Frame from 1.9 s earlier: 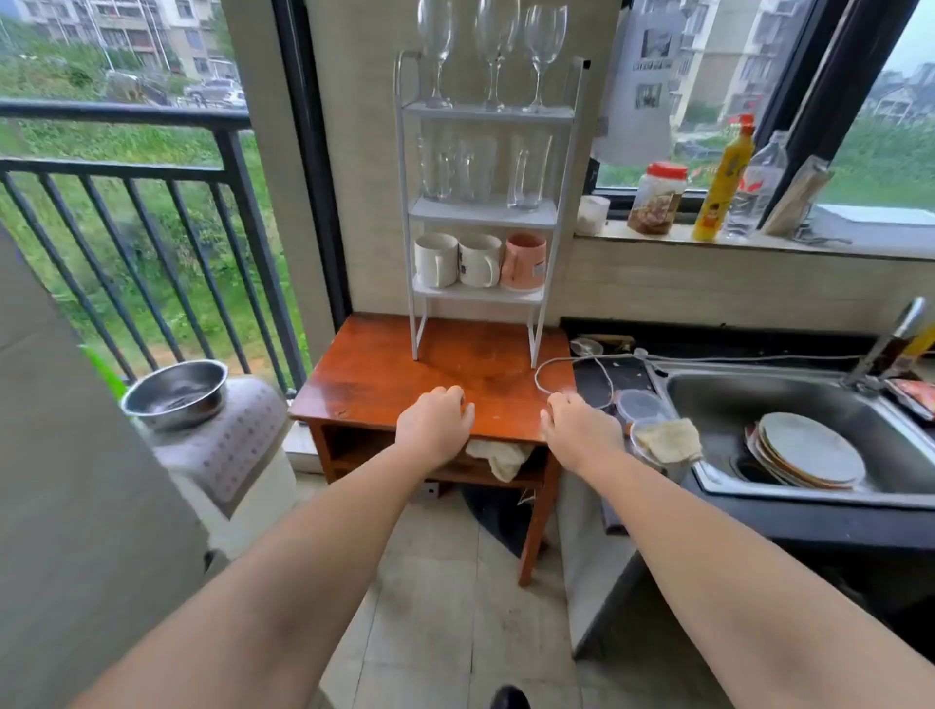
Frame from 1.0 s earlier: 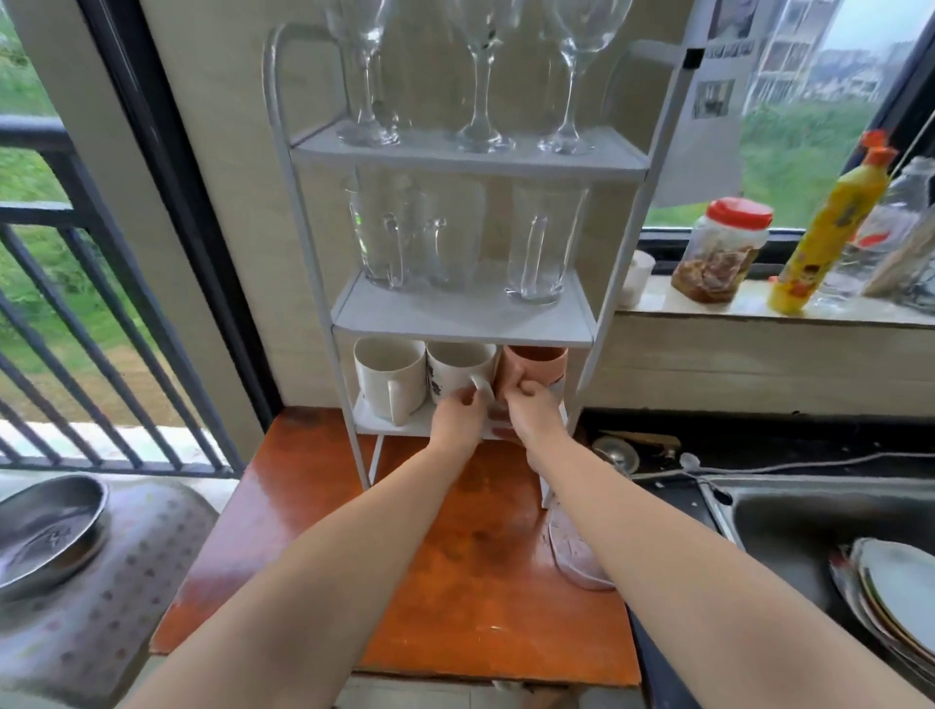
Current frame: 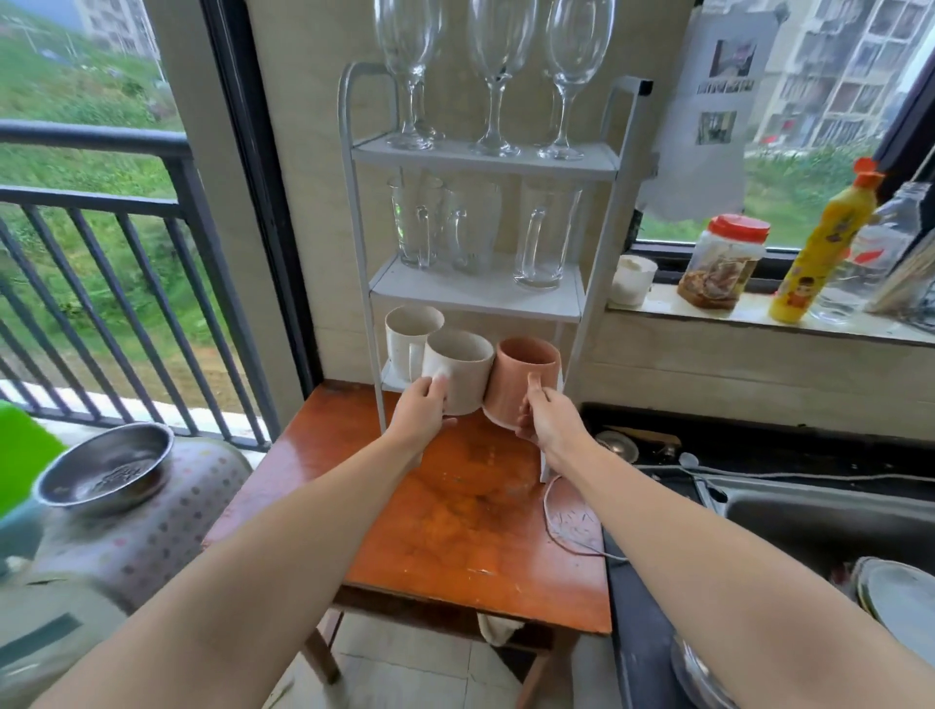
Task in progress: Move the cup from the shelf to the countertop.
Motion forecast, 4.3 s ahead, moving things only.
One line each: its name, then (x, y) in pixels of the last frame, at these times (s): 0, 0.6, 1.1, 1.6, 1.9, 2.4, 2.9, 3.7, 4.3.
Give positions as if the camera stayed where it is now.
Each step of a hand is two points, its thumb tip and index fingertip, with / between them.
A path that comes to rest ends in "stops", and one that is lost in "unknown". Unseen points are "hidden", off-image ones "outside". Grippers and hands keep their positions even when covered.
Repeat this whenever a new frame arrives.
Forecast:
pink ceramic mug: (522, 380) (658, 518) outside hidden hidden hidden hidden hidden hidden
white mug with print: (457, 370) (535, 480) outside hidden hidden hidden hidden hidden hidden
left hand: (440, 376)/(451, 393) (510, 464)/(527, 490) outside unknown
right hand: (535, 373)/(523, 405) (675, 501)/(657, 545) outside unknown

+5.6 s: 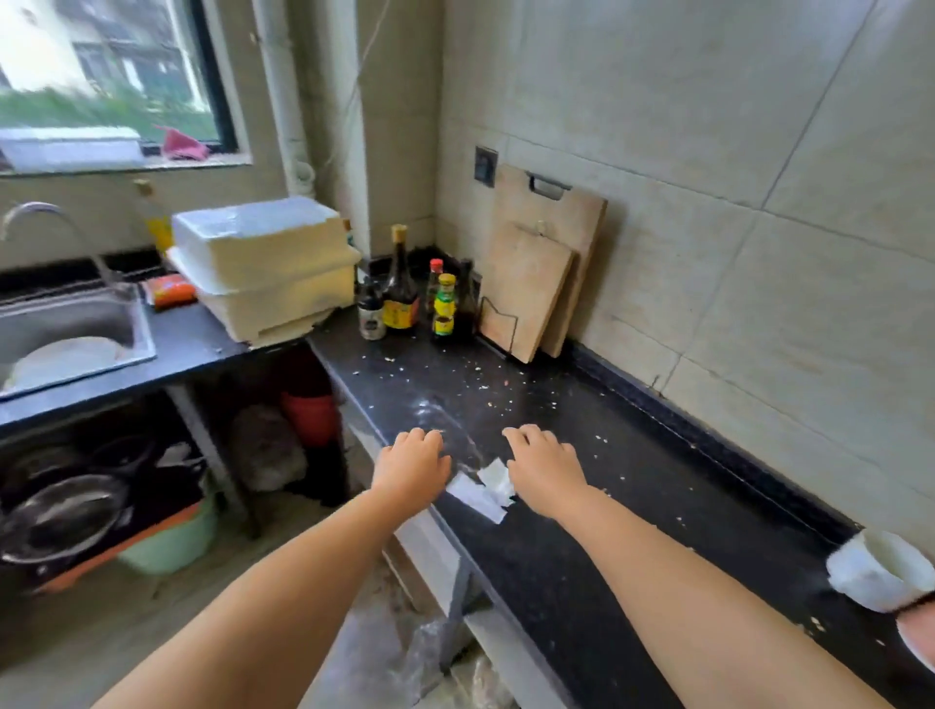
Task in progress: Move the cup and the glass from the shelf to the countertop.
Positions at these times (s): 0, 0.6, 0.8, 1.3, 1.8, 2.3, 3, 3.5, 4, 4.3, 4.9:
left hand: (446, 451)/(437, 443) outside outside outside outside outside outside outside outside outside outside
right hand: (516, 460)/(510, 425) outside outside outside outside outside outside outside outside outside outside

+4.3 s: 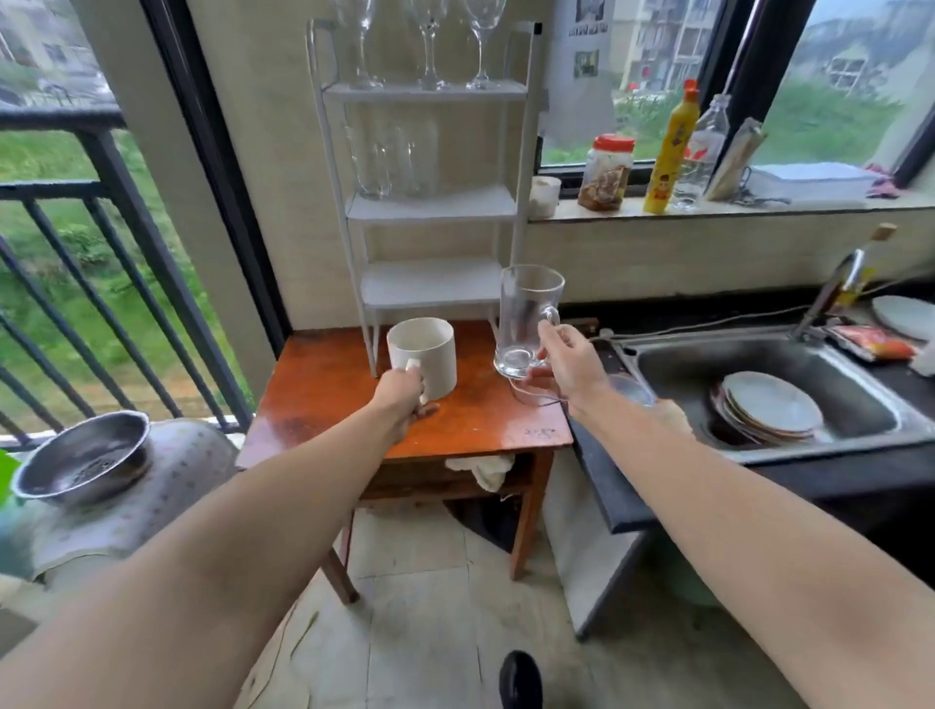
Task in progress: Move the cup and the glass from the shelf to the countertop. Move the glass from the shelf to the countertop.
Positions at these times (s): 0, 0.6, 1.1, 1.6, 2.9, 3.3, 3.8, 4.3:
plain cream-white mug: (422, 357) (814, 568) outside outside hidden hidden hidden hidden
tall clear glass mug: (527, 322) outside outside hidden hidden hidden hidden hidden
left hand: (414, 373)/(416, 376) (782, 579)/(799, 596) outside outside unknown
right hand: (542, 322)/(540, 344) outside outside unknown

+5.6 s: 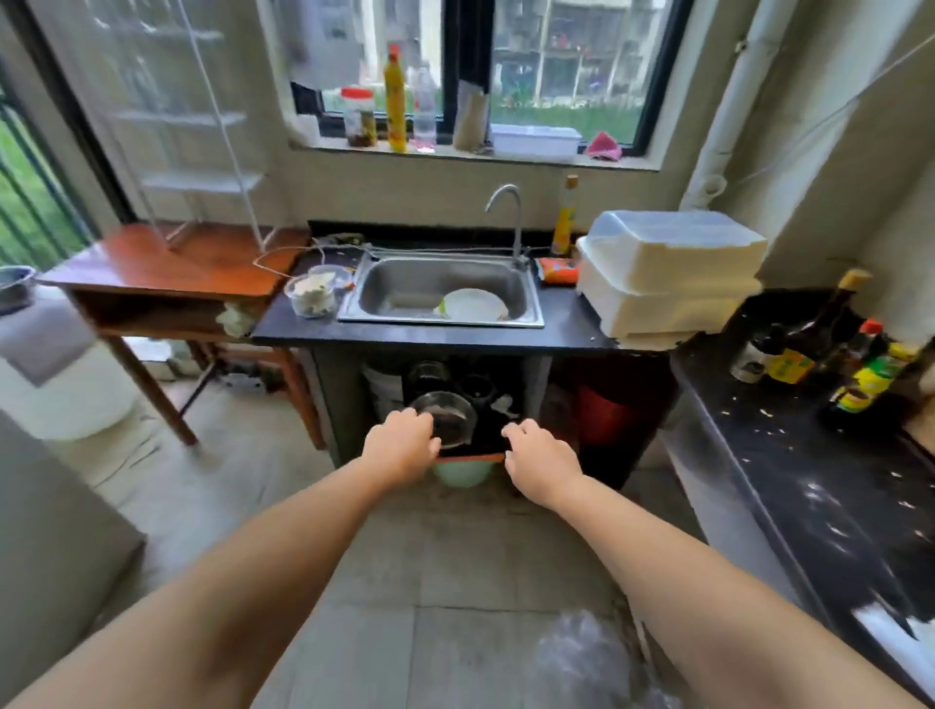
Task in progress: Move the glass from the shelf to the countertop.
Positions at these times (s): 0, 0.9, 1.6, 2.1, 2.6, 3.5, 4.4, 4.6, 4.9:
faceted glass mug: hidden (123, 83) (123, 83) (123, 83) (119, 73) (93, 85) (142, 267) (174, 336) (247, 475)
ribbed glass mug: hidden (151, 82) (151, 82) (151, 82) (148, 72) (138, 81) (205, 294) (240, 379) (291, 555)
left hand: (437, 433)/(425, 431) (139, 282)/(136, 294) (85, 172)/(87, 181) (119, 104)/(125, 107) (132, 89)/(141, 95) (80, 75)/(98, 90) (163, 260)/(163, 280) (206, 329)/(184, 343) (288, 464)/(251, 486)
right hand: (510, 447)/(508, 431) (198, 278)/(202, 277) (115, 169)/(122, 171) (138, 91)/(144, 83) (134, 83)/(134, 86) (134, 70)/(136, 77) (223, 282)/(201, 283) (261, 367)/(237, 368) (322, 548)/(287, 544)

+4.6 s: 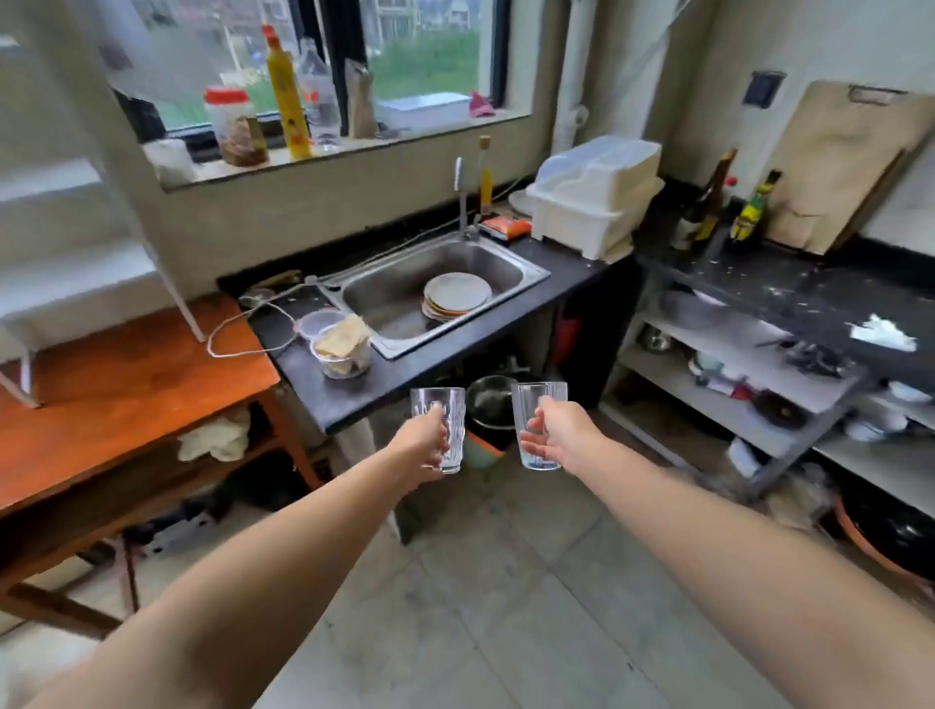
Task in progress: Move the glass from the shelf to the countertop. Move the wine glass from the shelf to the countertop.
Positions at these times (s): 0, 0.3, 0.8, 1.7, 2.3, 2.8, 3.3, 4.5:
faceted glass mug: (440, 428) (669, 482) (902, 471) outside outside outside outside hidden
ribbed glass mug: (539, 424) (769, 501) outside outside outside outside outside hidden
left hand: (441, 405)/(449, 430) (662, 456)/(672, 489) (901, 451)/(898, 477) outside outside outside outside (829, 315)/(801, 316)
right hand: (541, 402)/(533, 415) (773, 479)/(769, 493) outside outside outside outside outside (862, 310)/(835, 300)

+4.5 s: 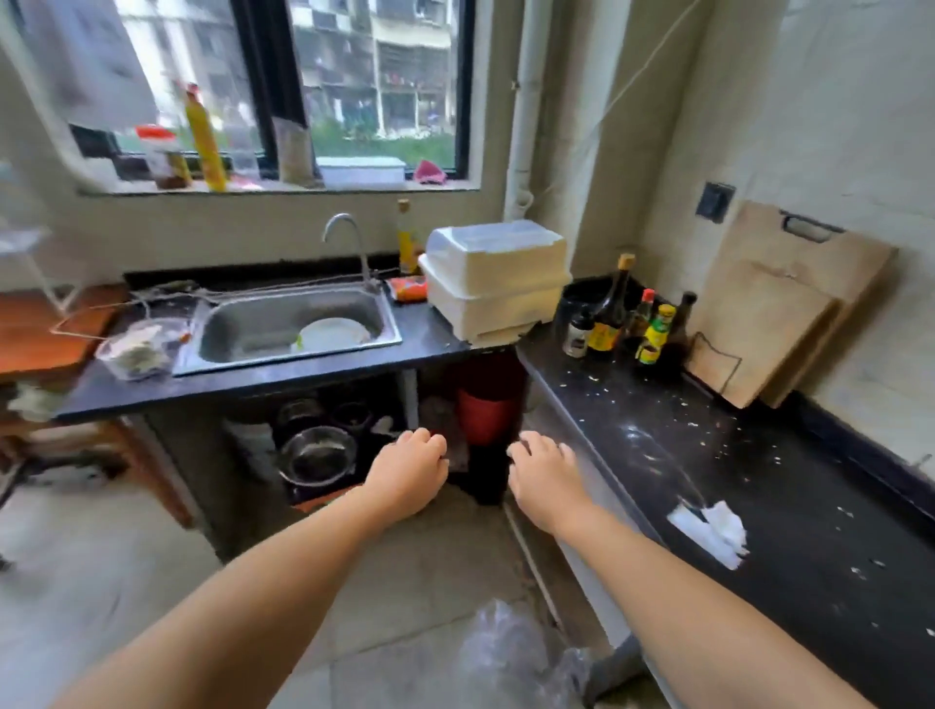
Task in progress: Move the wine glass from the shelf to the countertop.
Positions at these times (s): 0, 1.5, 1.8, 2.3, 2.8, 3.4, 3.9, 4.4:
left hand: (447, 454)/(440, 447) outside outside outside outside outside outside outside
right hand: (512, 463)/(511, 443) outside outside outside outside outside outside outside

